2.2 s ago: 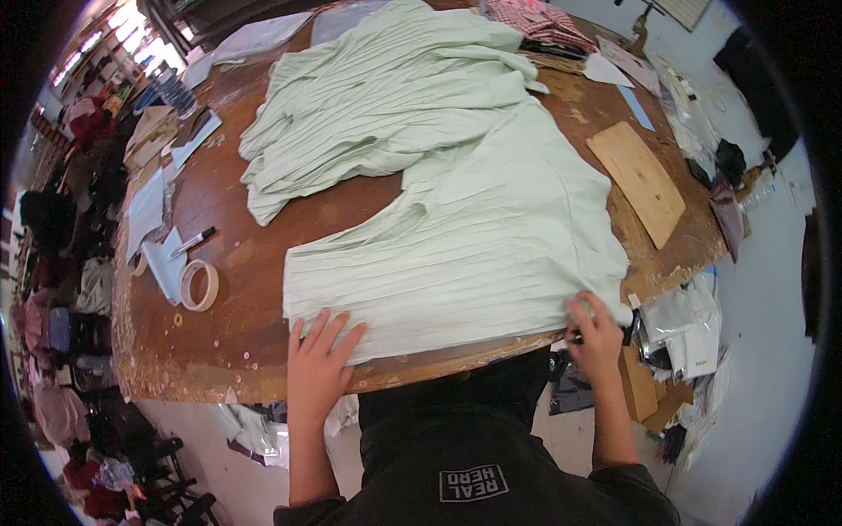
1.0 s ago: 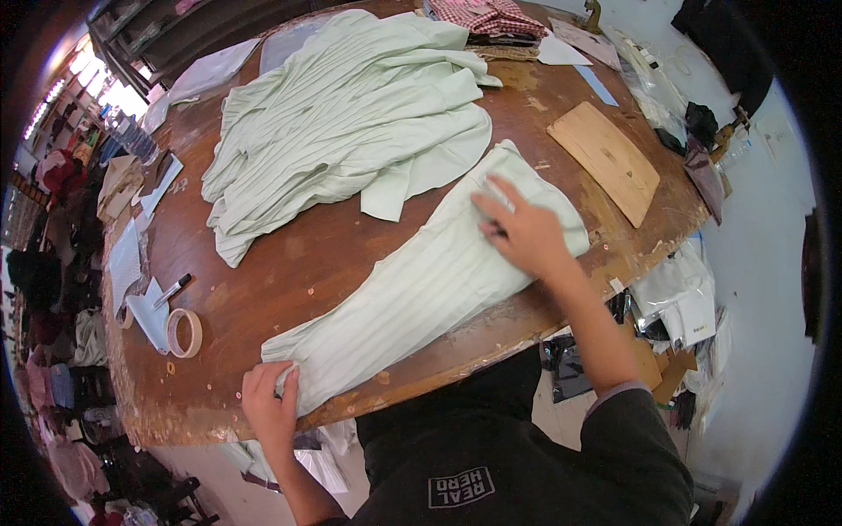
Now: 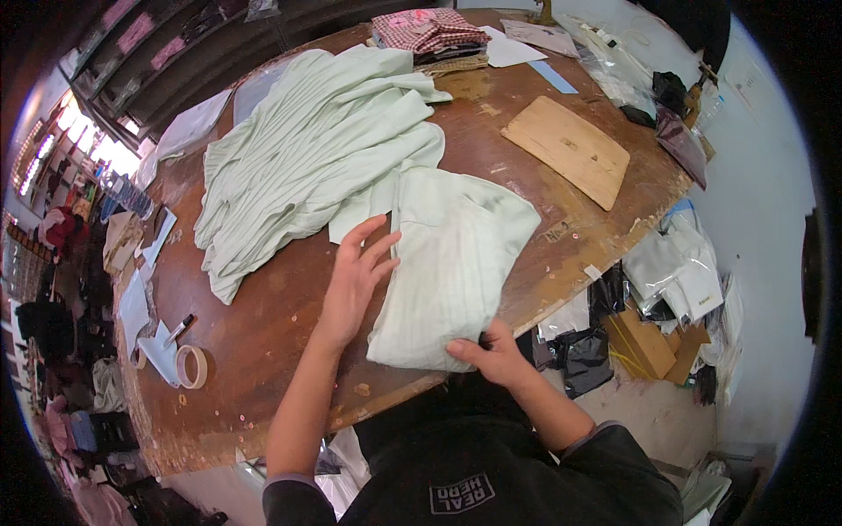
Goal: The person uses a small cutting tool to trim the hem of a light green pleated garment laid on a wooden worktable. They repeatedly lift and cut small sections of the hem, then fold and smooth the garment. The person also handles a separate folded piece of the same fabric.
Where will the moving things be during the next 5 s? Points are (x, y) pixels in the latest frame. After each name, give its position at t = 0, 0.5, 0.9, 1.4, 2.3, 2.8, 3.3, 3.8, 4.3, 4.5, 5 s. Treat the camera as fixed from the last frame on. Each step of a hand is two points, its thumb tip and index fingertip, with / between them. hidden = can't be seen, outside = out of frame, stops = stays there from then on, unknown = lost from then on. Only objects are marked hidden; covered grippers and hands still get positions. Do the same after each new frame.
light green pleated garment: (447, 263) (463, 247) (447, 250) (446, 275) (436, 273) (425, 287) (410, 293) (248, 428) (165, 430) (162, 404) (160, 380)
small black thread snips: (483, 342) (484, 346) (485, 349) (486, 354) (483, 291) (487, 307) (395, 358) (311, 397) hidden hidden hidden
left hand: (352, 249)/(374, 218) (428, 292)/(432, 286) (419, 319)/(409, 295) (430, 304)/(458, 302) (426, 311)/(409, 293) (432, 348)/(433, 308) (408, 283)/(394, 257) (311, 418)/(269, 426) (187, 426)/(170, 418) (200, 415)/(171, 397) (190, 411)/(169, 393)
right hand: (445, 350)/(439, 331) (488, 246)/(493, 253) (466, 338)/(476, 292) (485, 353)/(471, 332) (469, 305)/(466, 282) (470, 326)/(465, 309) (435, 307)/(435, 268) (302, 416)/(296, 382) (215, 442)/(197, 422) (229, 421)/(216, 412) (316, 339)/(307, 326)

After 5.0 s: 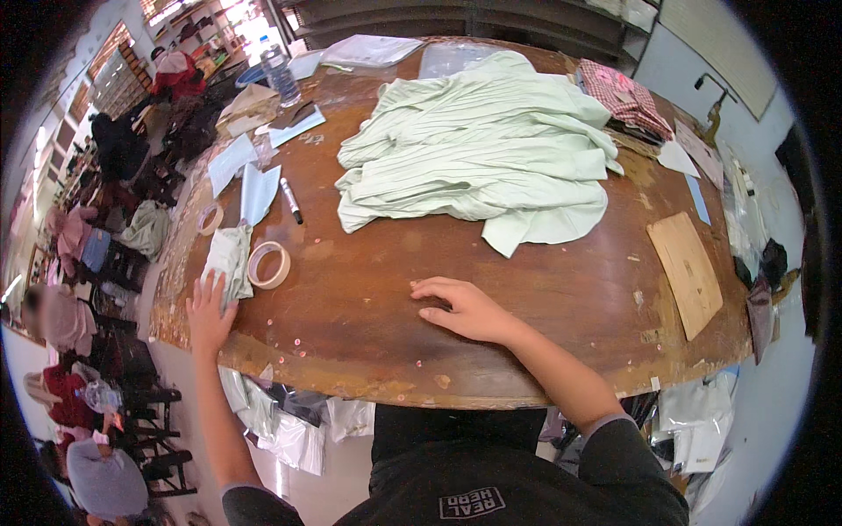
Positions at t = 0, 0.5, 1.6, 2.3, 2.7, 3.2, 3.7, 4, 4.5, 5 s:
light green pleated garment: (229, 260) (216, 281) stops
light green pleated sleeveless garment: (474, 171) (483, 169) (478, 148) (539, 243) (504, 261) (484, 278) (481, 277) (471, 276) (465, 274) (480, 276)
small black thread snips: hidden (444, 279) (726, 203) (656, 262) (629, 280) (590, 370) (595, 348) (594, 349) (570, 363) (456, 393)
left hand: (231, 302)/(220, 274) (381, 202)/(379, 180) (213, 40)/(211, 43) (377, 14)/(357, 19) (458, 366)/(464, 324) (405, 363)/(415, 324) (419, 357)/(423, 320) unknown
right hand: (423, 313)/(417, 296) (428, 288)/(423, 280) (705, 168)/(722, 157) (578, 483)/(564, 438) (611, 284)/(629, 254) (576, 368)/(595, 344) (580, 349)/(599, 332) (579, 346)/(599, 327) (549, 355)/(569, 333) (444, 403)/(442, 392)

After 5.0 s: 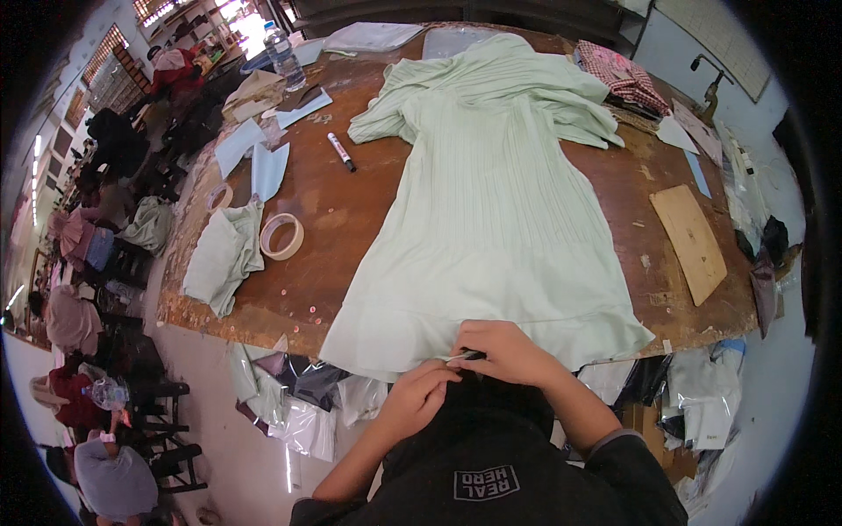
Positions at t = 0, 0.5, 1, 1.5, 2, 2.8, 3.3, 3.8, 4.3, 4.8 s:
light green pleated sleeveless garment: (489, 243) (493, 238) (502, 256) (510, 262) (509, 262) (527, 258) (526, 262) (542, 227) (569, 180) (564, 223)
small black thread snips: (472, 355) (551, 369) (519, 372) (458, 371) (473, 356) (529, 300) (453, 350) (612, 256) (596, 272) (620, 220)
left hand: (442, 389)/(453, 380) (353, 359)/(317, 342) (392, 288)/(402, 277) (413, 326)/(421, 301) (417, 315)/(427, 288) (473, 330)/(475, 303) (443, 259)/(441, 261) (571, 110)/(548, 93) (584, 37)/(554, 22) (560, 74)/(539, 42)
right hand: (461, 366)/(458, 354) (510, 361)/(505, 355) (496, 383)/(492, 363) (445, 371)/(438, 345) (453, 358)/(448, 324) (506, 296)/(503, 296) (438, 355)/(456, 339) (589, 250)/(591, 231) (579, 263)/(597, 244) (603, 194)/(594, 201)

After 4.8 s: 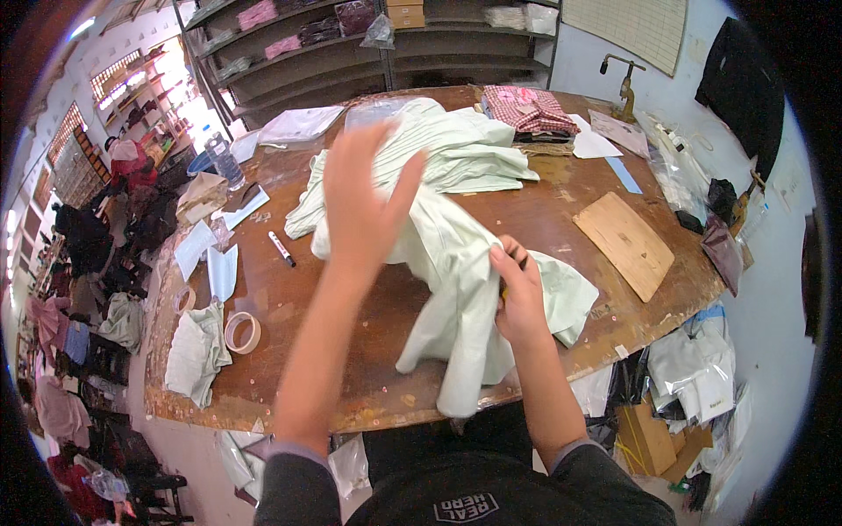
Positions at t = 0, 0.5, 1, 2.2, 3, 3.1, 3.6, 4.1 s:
light green pleated sleeveless garment: (460, 283) (441, 295) (438, 306) (432, 305) (435, 302) stops
small black thread snips: (513, 263) (503, 324) (491, 347) (425, 342) (423, 337) (449, 328) (422, 340) (469, 329)
left hand: (417, 157)/(394, 133) (373, 313)/(398, 315) (406, 343)/(409, 329) (409, 344)/(412, 335) (405, 343)/(410, 334) (401, 343)/(407, 332) (401, 344)/(411, 333) (394, 347)/(399, 334)
right hand: (490, 245)/(485, 254) (465, 315)/(472, 322) (458, 336)/(472, 337) (429, 354)/(431, 331) (428, 348)/(431, 328) (437, 344)/(446, 320) (426, 349)/(429, 327) (443, 345)/(462, 310)

